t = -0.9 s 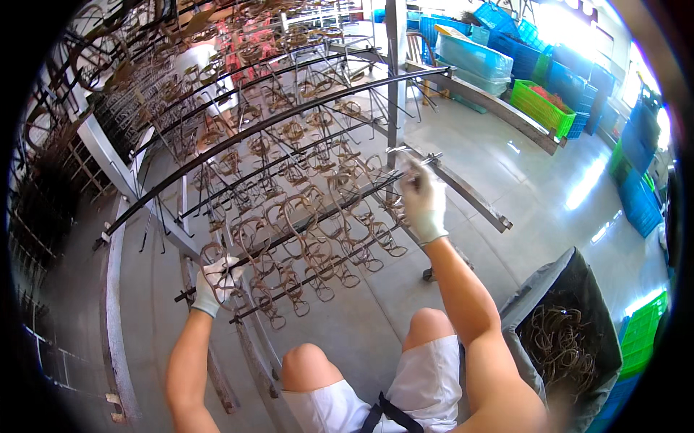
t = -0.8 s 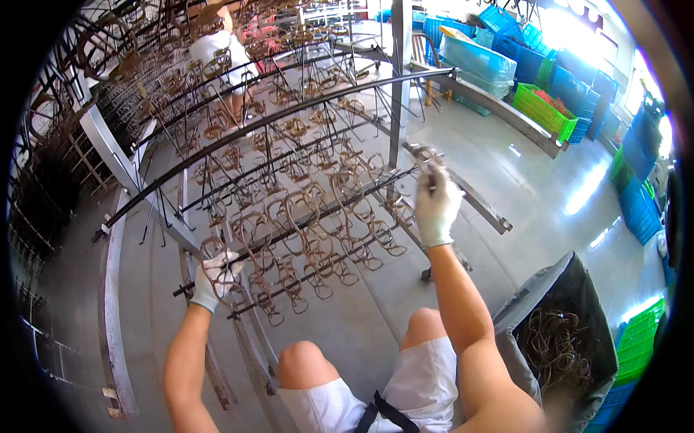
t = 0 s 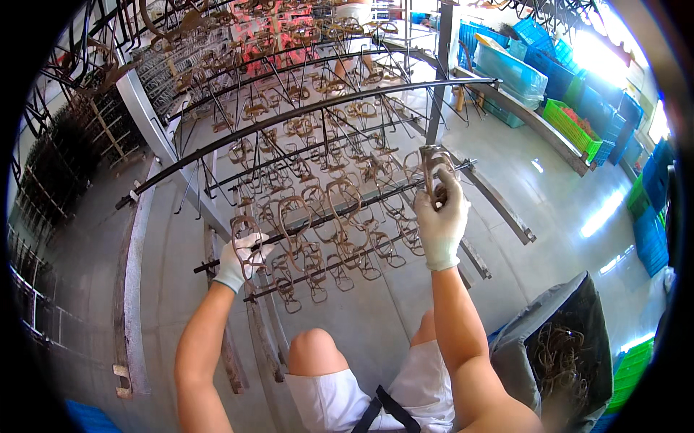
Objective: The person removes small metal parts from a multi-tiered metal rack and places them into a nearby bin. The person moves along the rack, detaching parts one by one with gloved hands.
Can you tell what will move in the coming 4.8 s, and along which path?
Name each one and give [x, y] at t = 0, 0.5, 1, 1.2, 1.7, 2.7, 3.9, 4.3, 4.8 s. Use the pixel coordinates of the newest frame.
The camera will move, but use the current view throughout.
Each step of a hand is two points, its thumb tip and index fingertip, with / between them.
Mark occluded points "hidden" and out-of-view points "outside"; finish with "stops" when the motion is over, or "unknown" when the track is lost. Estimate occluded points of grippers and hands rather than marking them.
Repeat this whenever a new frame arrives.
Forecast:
bunch of brown metal frames: [436, 173] [369, 198] [319, 220] [234, 252] [240, 235] hidden hidden hidden hidden
bunch of brown metal frames: hidden hidden hidden hidden hidden [451, 184] [378, 216] [413, 206] [334, 235]
black rod with wire hooks: [334, 214] [333, 218] [331, 218] [320, 216] [332, 217] [362, 195] [338, 209] stops
left hand: [268, 250]/[263, 240] [269, 249]/[267, 240] [267, 248]/[264, 239] [262, 246]/[264, 239] [258, 241]/[265, 237] [255, 230]/[241, 246] [256, 239]/[249, 244] [260, 242]/[255, 242] [263, 244]/[261, 240]
right hand: [413, 200]/[424, 179] [357, 223]/[360, 204] [304, 250]/[309, 232] [256, 276]/[256, 254] [247, 265]/[242, 244] [443, 204]/[469, 183] [369, 235]/[395, 208] [392, 227]/[416, 207] [328, 258]/[357, 223]

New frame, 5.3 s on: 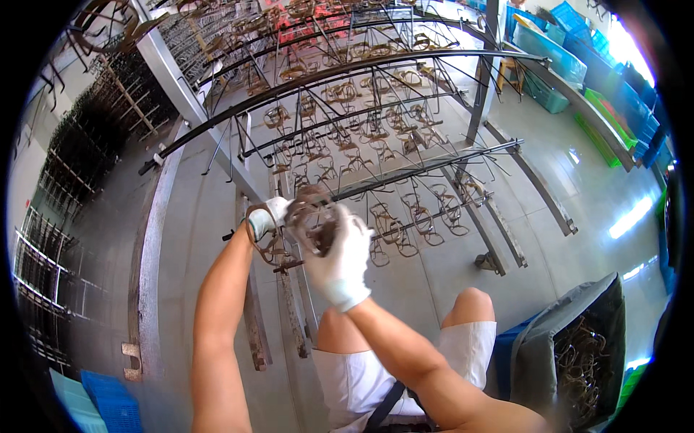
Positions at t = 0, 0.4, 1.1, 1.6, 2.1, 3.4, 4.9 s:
bunch of brown metal frames: [311, 221] [542, 282] hidden hidden hidden hidden hidden
single brown metal frame: [267, 235] [258, 229] [274, 236] [270, 220] [327, 286] hidden hidden
black rod with wire hooks: [375, 183] [393, 173] [379, 185] [377, 188] [391, 181] [374, 172] [374, 172]
small bunch of brown metal frames: hidden hidden hidden hidden hidden [472, 197] [431, 216]
left hand: [292, 211]/[296, 208] [300, 199]/[287, 219] [289, 246]/[293, 223] [289, 226]/[291, 213] [291, 215]/[282, 212] [323, 247]/[325, 241] [333, 251]/[333, 248]
right hand: [304, 247]/[332, 209] [525, 292]/[561, 277] [306, 278]/[305, 239] [265, 252]/[274, 219] [335, 300]/[330, 282] [480, 200]/[488, 184] [427, 232]/[444, 212]

